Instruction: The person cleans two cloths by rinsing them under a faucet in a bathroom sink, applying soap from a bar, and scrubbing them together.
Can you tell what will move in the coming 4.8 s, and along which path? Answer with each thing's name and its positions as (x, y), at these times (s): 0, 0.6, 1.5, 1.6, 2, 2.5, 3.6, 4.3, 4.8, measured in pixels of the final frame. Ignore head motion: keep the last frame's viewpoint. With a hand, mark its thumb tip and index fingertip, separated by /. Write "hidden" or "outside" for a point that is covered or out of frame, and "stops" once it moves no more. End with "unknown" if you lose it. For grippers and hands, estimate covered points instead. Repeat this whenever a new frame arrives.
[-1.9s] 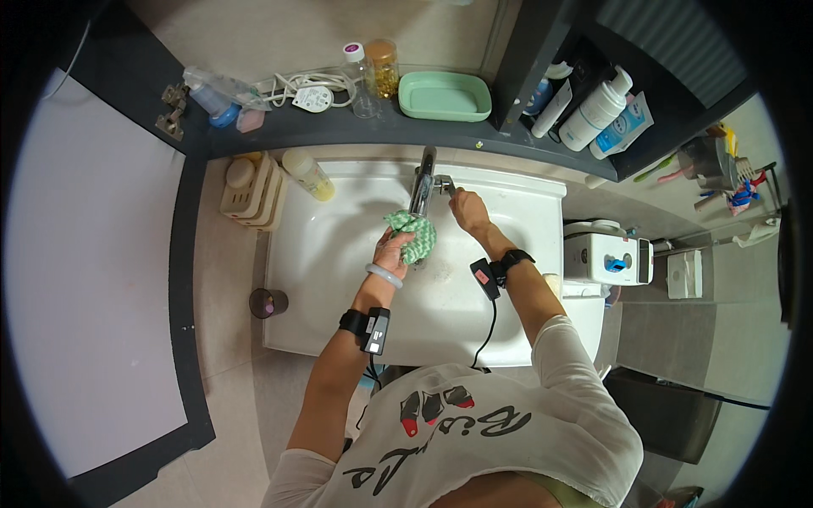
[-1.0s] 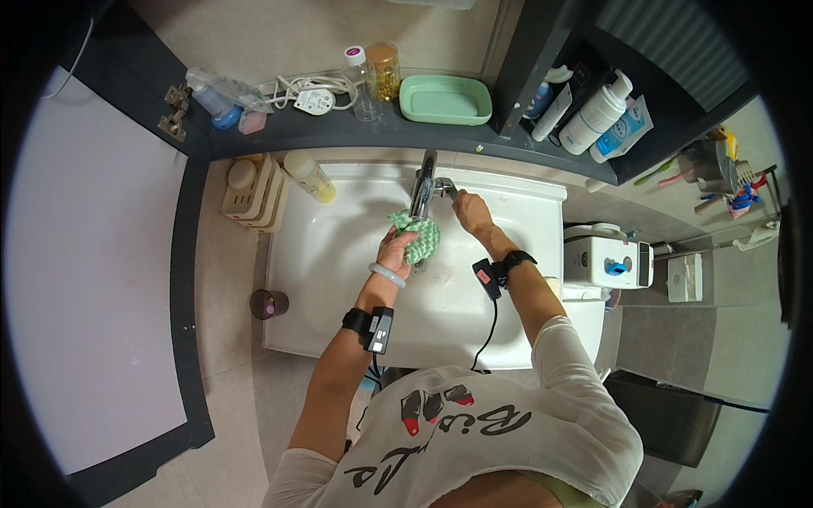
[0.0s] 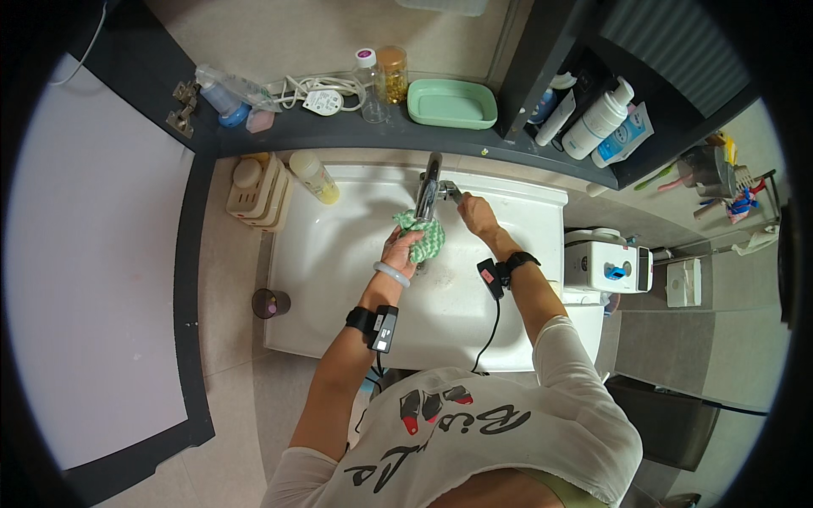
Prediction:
green checkered cloth: (423, 236) (423, 236) hidden hidden hidden (429, 231) (421, 232) (420, 226) (411, 216)
left hand: (420, 234)/(417, 220) (420, 234)/(417, 220) (419, 221)/(425, 216) (412, 218)/(416, 213) (413, 212)/(423, 207) (418, 207)/(432, 203) (403, 202)/(423, 202) (418, 206)/(424, 200) (422, 213)/(427, 203)
right hand: (459, 204)/(465, 203) (461, 204)/(466, 204) (424, 219)/(419, 207) (418, 222)/(411, 214) (421, 218)/(416, 205) (432, 207)/(436, 192) (428, 220)/(428, 202) (440, 217)/(438, 201) (442, 216)/(436, 210)

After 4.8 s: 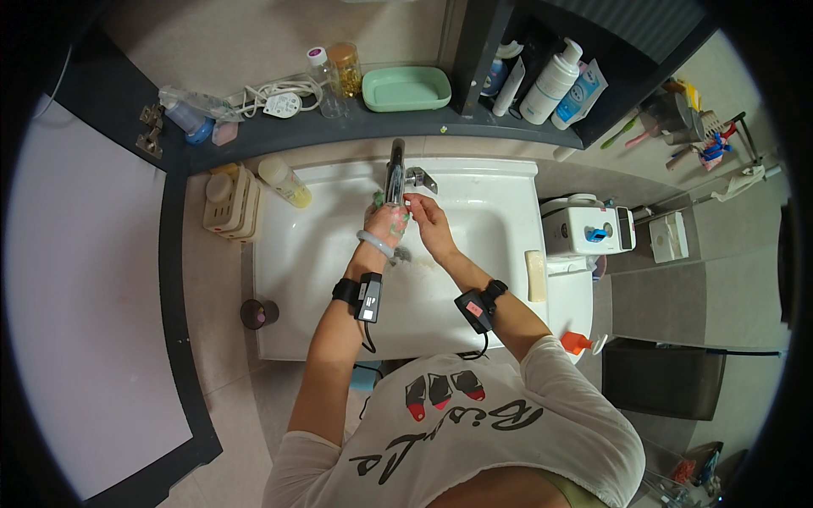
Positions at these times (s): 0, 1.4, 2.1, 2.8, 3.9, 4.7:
green checkered cloth: (385, 206) hidden (390, 218) (389, 211) (393, 220) (375, 202)
left hand: (396, 201)/(399, 191) (385, 200)/(402, 194) (377, 192)/(398, 189) (390, 190)/(393, 178) (365, 184)/(392, 189) (379, 206)/(381, 205)
right hand: (414, 201)/(408, 196) (390, 205)/(386, 186) (395, 214)/(388, 203) (416, 202)/(430, 176) (402, 210)/(408, 195) (379, 220)/(379, 201)

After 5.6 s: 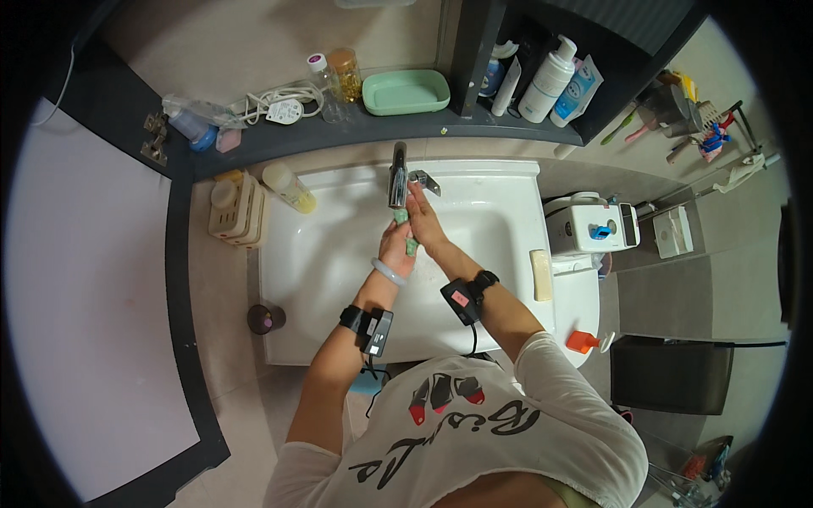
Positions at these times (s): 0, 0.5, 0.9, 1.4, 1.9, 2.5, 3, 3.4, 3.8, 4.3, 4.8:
green checkered cloth: (405, 229) (394, 233) (394, 241) (395, 235) (397, 228) (398, 238) (392, 235) (387, 233) (381, 231) (390, 235) (386, 240)
pink checkered cloth: hidden hidden hidden hidden (401, 213) (399, 220) (390, 217) (384, 214) (377, 212) (391, 216) (396, 216)
left hand: (405, 216)/(410, 209) (394, 213)/(401, 207) (382, 211)/(397, 206) (371, 199)/(393, 198) (391, 206)/(397, 204) (398, 207)/(399, 200) (400, 206)/(402, 203) (377, 211)/(375, 216) (372, 207)/(381, 197) (380, 206)/(390, 206) (379, 219)/(387, 214)
right hand: (407, 198)/(407, 185) (397, 209)/(400, 195) (393, 209)/(393, 191) (388, 233)/(387, 211) (460, 207)/(437, 203) (449, 216)/(433, 212) (418, 214)/(406, 211) (390, 210)/(384, 210) (380, 203)/(376, 198) (398, 213)/(398, 212) (407, 197)/(404, 206)

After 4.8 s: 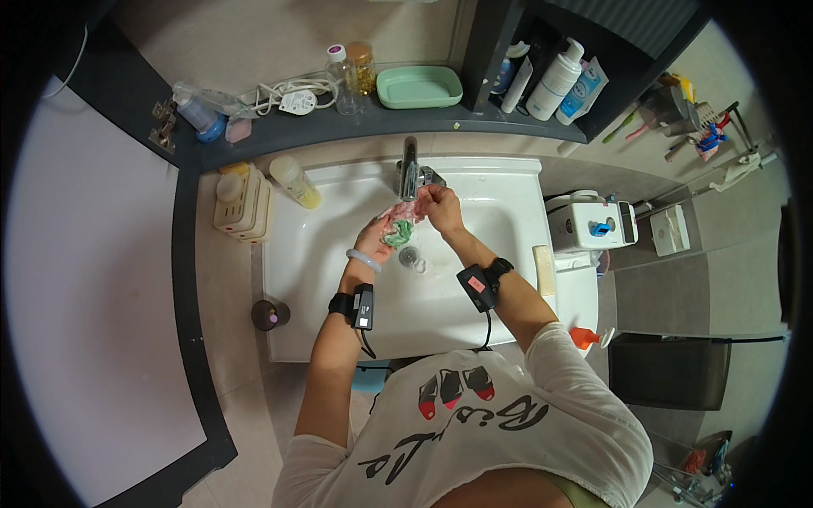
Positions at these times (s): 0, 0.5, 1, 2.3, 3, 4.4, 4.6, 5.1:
green checkered cloth: (398, 234) (387, 243) (408, 234) (420, 201) (402, 221) (407, 214) stops
pink checkered cloth: (408, 210) (419, 197) (410, 219) (408, 220) hidden (423, 230) (421, 231) (409, 224)
left hand: (391, 212)/(399, 208) (372, 224)/(380, 225) (403, 210)/(404, 203) (391, 214)/(392, 209) (403, 216)/(414, 213) (423, 222)/(424, 224) (422, 219)/(422, 224) (416, 220)/(412, 230)
right hand: (420, 191)/(417, 200) (421, 180)/(412, 184) (414, 204)/(415, 197) (425, 194)/(424, 191) (399, 208)/(409, 211) (418, 201)/(404, 208) (412, 199)/(404, 204) (404, 194)/(396, 199)

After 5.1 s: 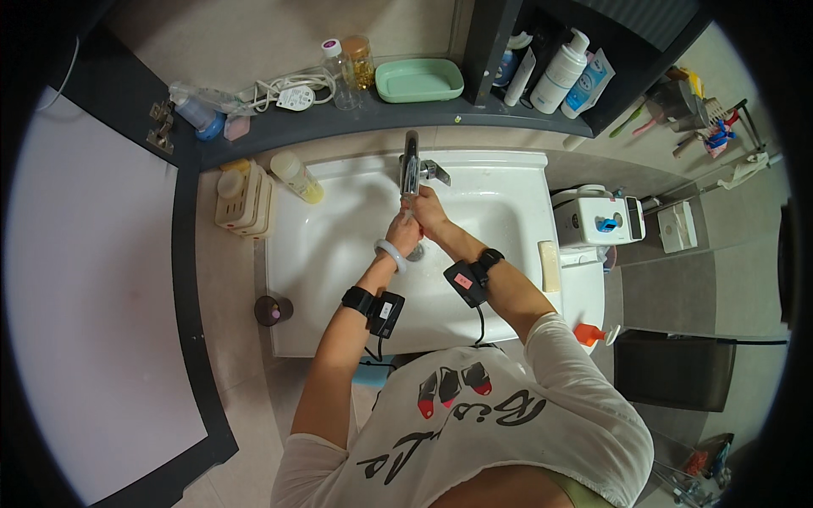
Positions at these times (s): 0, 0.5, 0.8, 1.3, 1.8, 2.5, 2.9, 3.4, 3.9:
green checkered cloth: (411, 209) (412, 209) (398, 197) (409, 208) (419, 208) (401, 209) (416, 212) (425, 219) (423, 208)
pink checkered cloth: (412, 219) (400, 213) (394, 209) (393, 219) (396, 216) (386, 232) (397, 252) (396, 226) (386, 235)
left hand: (419, 216)/(415, 225) (421, 218)/(422, 230) (392, 209)/(390, 199) (395, 212)/(394, 198) (406, 214)/(400, 204) (391, 205)/(388, 206) (396, 226)/(398, 235) (409, 205)/(407, 194) (402, 224)/(400, 223)
right hand: (407, 189)/(398, 194) (411, 191)/(407, 197) (409, 199)/(407, 192) (417, 197)/(418, 196) (418, 187)/(420, 193) (417, 196)/(418, 196) (424, 182)/(418, 187) (415, 190)/(412, 192) (433, 167)/(424, 183)

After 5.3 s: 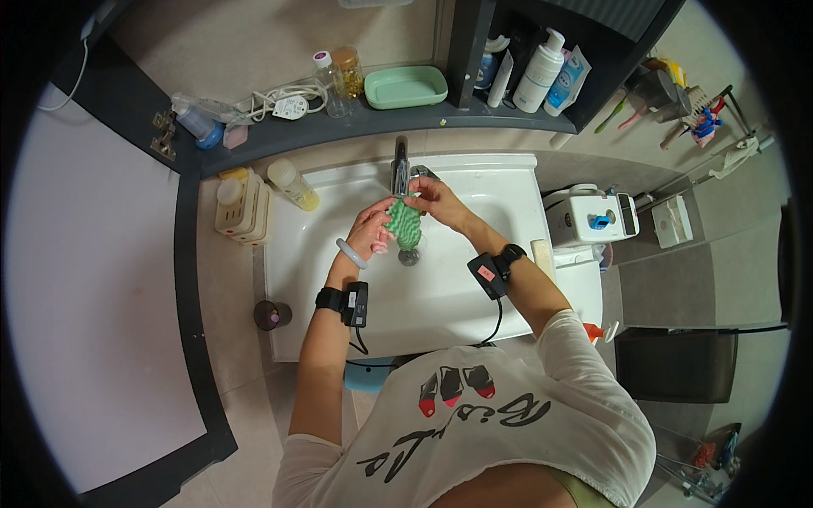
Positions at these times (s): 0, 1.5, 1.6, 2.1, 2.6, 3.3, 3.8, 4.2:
green checkered cloth: (404, 224) (399, 215) (400, 220) (412, 211) (407, 209) (402, 211) (399, 213) (402, 204)
pink checkered cloth: (380, 240) (393, 234) (390, 238) (406, 240) (403, 238) (396, 238) (391, 238) (395, 233)
left hand: (389, 216)/(395, 200) (383, 207)/(398, 224) (385, 210)/(393, 224) (405, 221)/(412, 212) (411, 220)/(413, 223) (402, 224)/(397, 225) (397, 211)/(405, 214) (404, 205)/(405, 203)
right hand: (408, 200)/(408, 197) (409, 216)/(404, 210) (408, 223)/(403, 218) (415, 197)/(405, 199) (402, 201)/(393, 195) (406, 189)/(400, 192) (404, 205)/(399, 198) (412, 198)/(415, 192)

